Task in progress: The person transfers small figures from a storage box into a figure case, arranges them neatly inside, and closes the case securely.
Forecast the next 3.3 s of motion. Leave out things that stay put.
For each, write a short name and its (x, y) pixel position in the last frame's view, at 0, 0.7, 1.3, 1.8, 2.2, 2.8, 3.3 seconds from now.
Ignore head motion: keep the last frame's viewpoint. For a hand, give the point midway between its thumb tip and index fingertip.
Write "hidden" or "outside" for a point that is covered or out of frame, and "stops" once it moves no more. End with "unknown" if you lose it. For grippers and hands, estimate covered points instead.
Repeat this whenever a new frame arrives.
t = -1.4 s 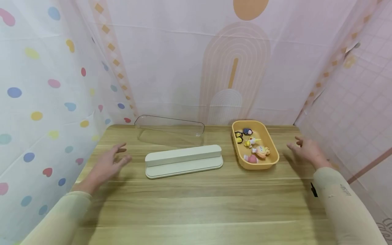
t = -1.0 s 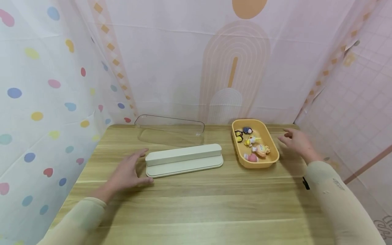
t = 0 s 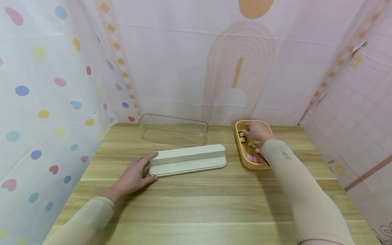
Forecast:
dark purple and yellow figure with pointed ears: (242, 137) (241, 135) (241, 136) (241, 137) (241, 136) (243, 133) (252, 131)
right hand: (235, 128) (233, 135) (234, 138) (237, 139) (237, 139) (233, 136) (242, 132)

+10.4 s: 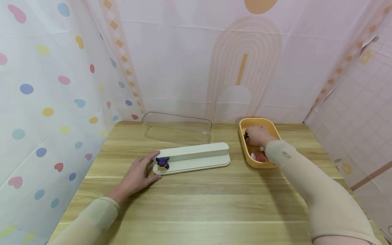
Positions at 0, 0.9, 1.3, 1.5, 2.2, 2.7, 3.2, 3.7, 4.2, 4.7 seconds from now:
small blue and white figure: (247, 135) (246, 138) (247, 138) (247, 137) (250, 126) (231, 131) (212, 138) (192, 148) (180, 158) (176, 163)
right hand: (238, 139) (237, 140) (237, 139) (237, 138) (241, 126) (223, 132) (204, 138) (184, 148) (172, 158) (167, 164)

